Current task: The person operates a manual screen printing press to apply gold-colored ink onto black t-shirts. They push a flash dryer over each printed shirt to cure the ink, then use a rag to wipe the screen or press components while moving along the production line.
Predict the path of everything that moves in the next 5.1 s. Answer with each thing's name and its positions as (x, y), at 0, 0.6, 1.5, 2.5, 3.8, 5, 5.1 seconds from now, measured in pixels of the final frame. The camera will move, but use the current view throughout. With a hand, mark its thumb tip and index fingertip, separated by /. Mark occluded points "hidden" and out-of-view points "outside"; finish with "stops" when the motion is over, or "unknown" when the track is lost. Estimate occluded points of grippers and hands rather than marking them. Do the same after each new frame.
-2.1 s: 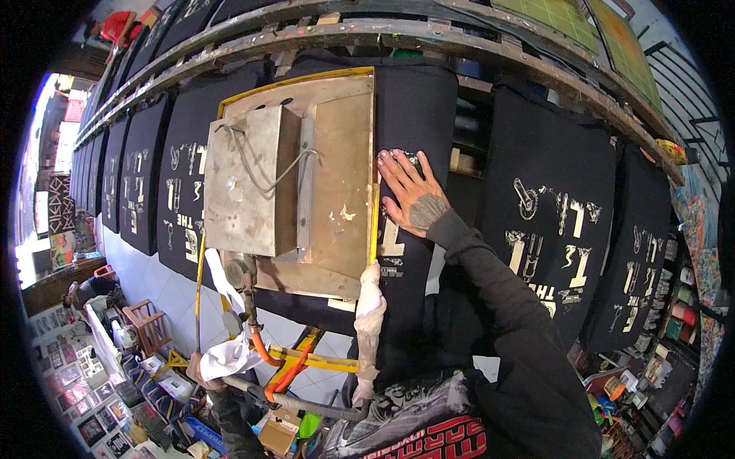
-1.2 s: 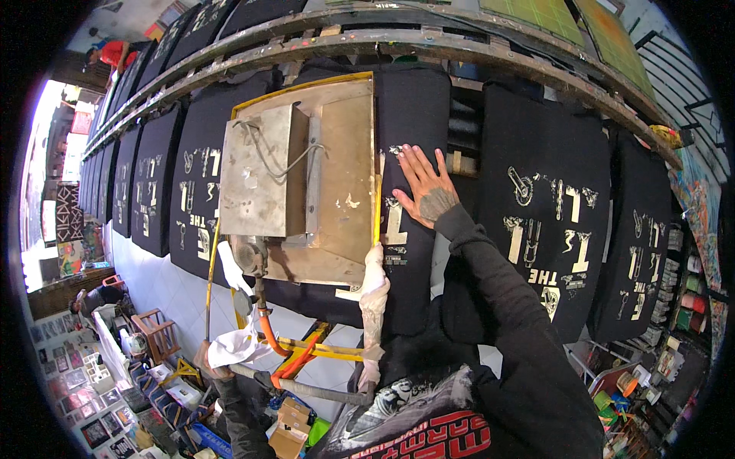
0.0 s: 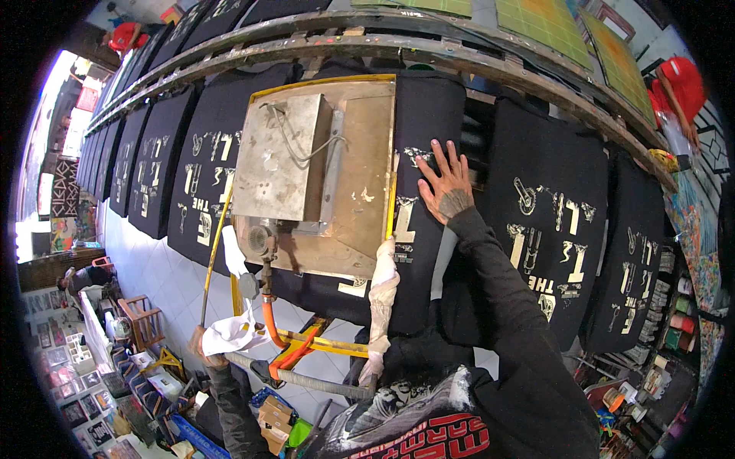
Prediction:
yellow-framed metal flash dryer: (305, 207) (303, 210) (287, 301) (318, 298) (319, 303) (304, 330) (299, 328)
white rag: (231, 330) (234, 329) (244, 338) (276, 392) (272, 382) (284, 407) (281, 407)
left hand: (215, 340)/(216, 339) (212, 342)/(215, 339) (227, 352)/(229, 343) (259, 408)/(257, 404) (254, 400)/(255, 393) (286, 416)/(274, 408) (286, 417)/(273, 410)
right hand: (423, 183)/(421, 158) (391, 306)/(386, 291) (337, 415)/(356, 407) (370, 451)/(389, 441) (370, 452)/(382, 434) (380, 425)/(391, 424) (378, 427)/(389, 426)

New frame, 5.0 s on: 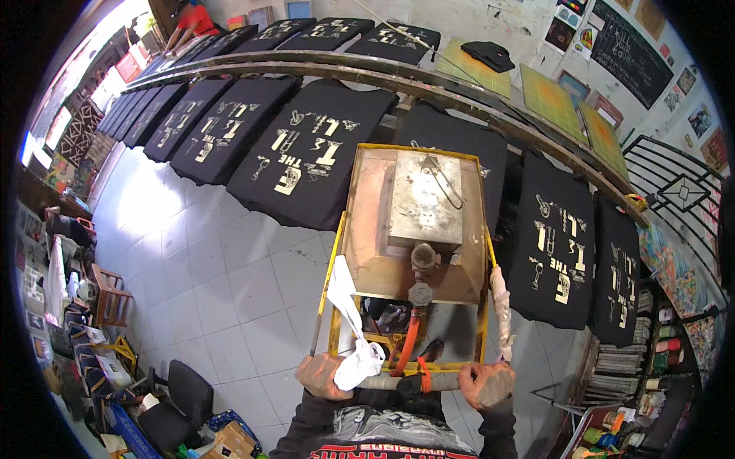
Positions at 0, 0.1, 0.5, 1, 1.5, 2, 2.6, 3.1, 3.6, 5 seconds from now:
yellow-framed metal flash dryer: (418, 249) (413, 247) (421, 247) (430, 259) (445, 265) (466, 254) (465, 261) (465, 271) (452, 265) (465, 268)
white rag: (358, 353) (355, 353) (354, 351) (369, 359) (385, 348) (364, 331) (356, 228) (291, 211) (483, 202) (503, 227)
left hand: (353, 371)/(347, 353) (354, 372)/(348, 353) (354, 372)/(348, 357) (360, 371)/(354, 360) (377, 369)/(371, 348) (341, 321)/(346, 320) (370, 186)/(381, 175) (294, 210)/(304, 212) (523, 146)/(523, 131) (400, 212)/(409, 189)
right hand: (465, 371)/(471, 373) (462, 373)/(469, 376) (462, 387)/(466, 391) (468, 397)/(472, 402) (476, 400)/(478, 407) (476, 392)/(479, 403) (486, 400)/(491, 414) (485, 402)/(489, 414) (487, 391)/(486, 396) (489, 389)/(493, 410)

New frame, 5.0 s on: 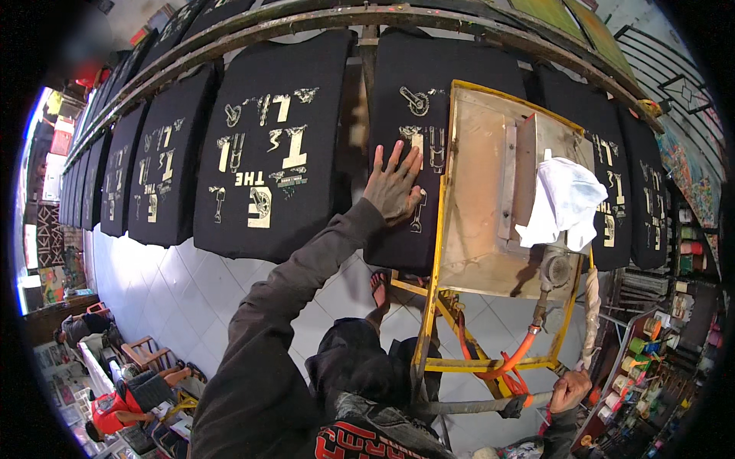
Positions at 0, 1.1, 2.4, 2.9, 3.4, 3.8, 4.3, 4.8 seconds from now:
yellow-framed metal flash dryer: (511, 235) (510, 234) (491, 270) (465, 269) (465, 242) (465, 212) (457, 173) (464, 170)
left hand: (417, 189)/(419, 156) (412, 222)/(424, 190) (448, 418)/(438, 423) (445, 422)/(437, 433) (435, 412)/(428, 427) (451, 390)/(443, 403) (450, 345)/(444, 367) (453, 336)/(449, 356)
right hand: (562, 377)/(564, 389) (562, 378)/(565, 388) (551, 379)/(554, 383) (550, 371)/(555, 373) (550, 364)/(557, 365) (567, 324)/(573, 328) (571, 273)/(576, 278) (567, 263)/(571, 271)

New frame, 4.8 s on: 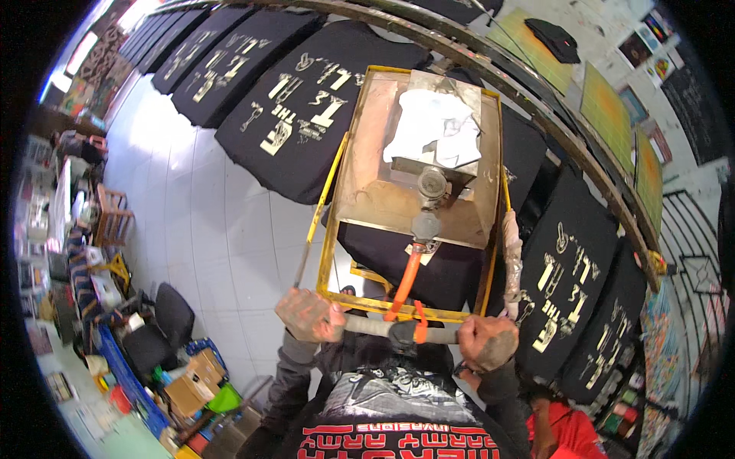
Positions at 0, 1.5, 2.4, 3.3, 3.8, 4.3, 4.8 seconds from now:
yellow-framed metal flash dryer: (419, 189) (439, 294) (423, 268) (409, 254) (396, 254) (391, 241) (379, 236)
left hand: (335, 304)/(322, 319) (402, 405)/(397, 411) (409, 418)/(403, 431) (379, 418)/(380, 426) (379, 409)/(375, 418) (377, 399)/(370, 406) (336, 392)/(322, 381)
right hand: (469, 319)/(471, 332) (506, 369)/(513, 372) (512, 374)/(521, 378) (496, 380)/(513, 378) (489, 368)/(506, 368) (485, 351)/(501, 350) (458, 353)/(476, 352)

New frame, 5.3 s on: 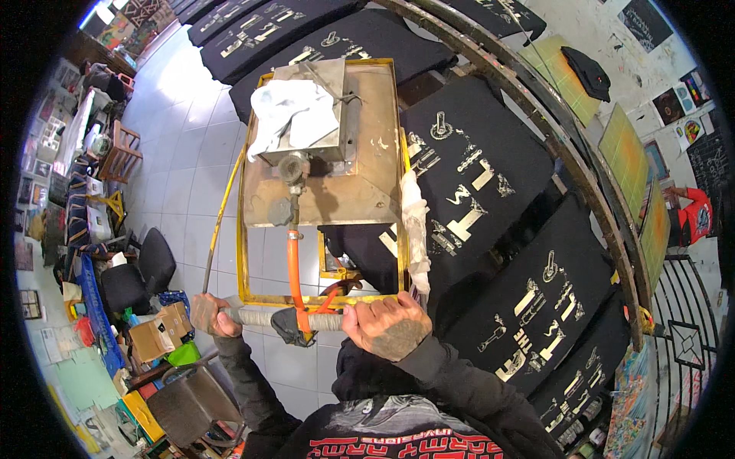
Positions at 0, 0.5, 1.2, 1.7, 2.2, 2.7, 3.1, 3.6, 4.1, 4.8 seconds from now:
yellow-framed metal flash dryer: (318, 178) (285, 141) (249, 117) (262, 87) (268, 72) (289, 66) (300, 67) (299, 67) (277, 68) (290, 56)
left hand: (224, 312)/(222, 310) (190, 254)/(191, 254) (170, 179)/(172, 186) (176, 152)/(171, 157) (185, 131)/(183, 127) (203, 106)/(204, 105) (202, 98)/(204, 106) (200, 96)/(197, 105) (188, 106)/(184, 114) (197, 91)/(195, 100)
right hand: (351, 312)/(372, 324) (298, 258)/(317, 272) (250, 212)/(262, 230) (231, 194)/(237, 206) (224, 175)/(226, 193) (238, 163)/(238, 180) (235, 156)/(238, 170) (227, 155)/(232, 167) (214, 158)/(218, 167) (232, 131)/(236, 142)

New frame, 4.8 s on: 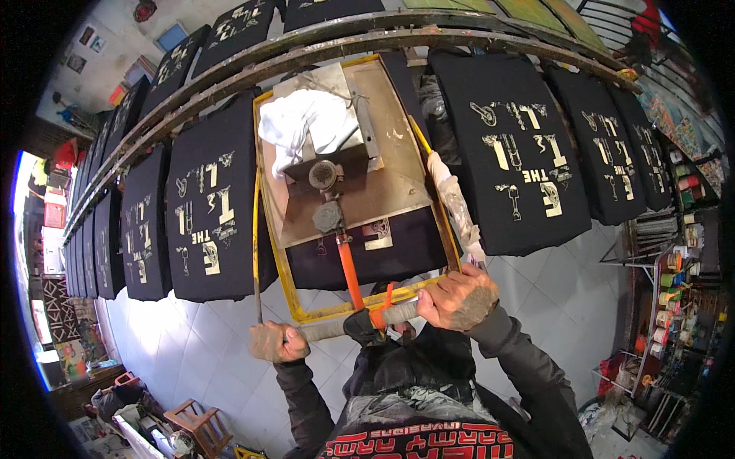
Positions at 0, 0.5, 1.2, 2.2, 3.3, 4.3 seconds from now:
yellow-framed metal flash dryer: (342, 184) (317, 173) (329, 158) (312, 177) (296, 172) (302, 184)
left hand: (285, 326)/(285, 334) (247, 301)/(247, 311) (253, 298)/(254, 307) (234, 319)/(235, 325) (246, 318)/(228, 314) (234, 314)/(240, 326)
right hand: (425, 295)/(437, 296) (378, 288)/(396, 296) (388, 283)/(402, 282) (524, 217)/(541, 190) (528, 243)/(546, 222) (514, 206)/(525, 180)

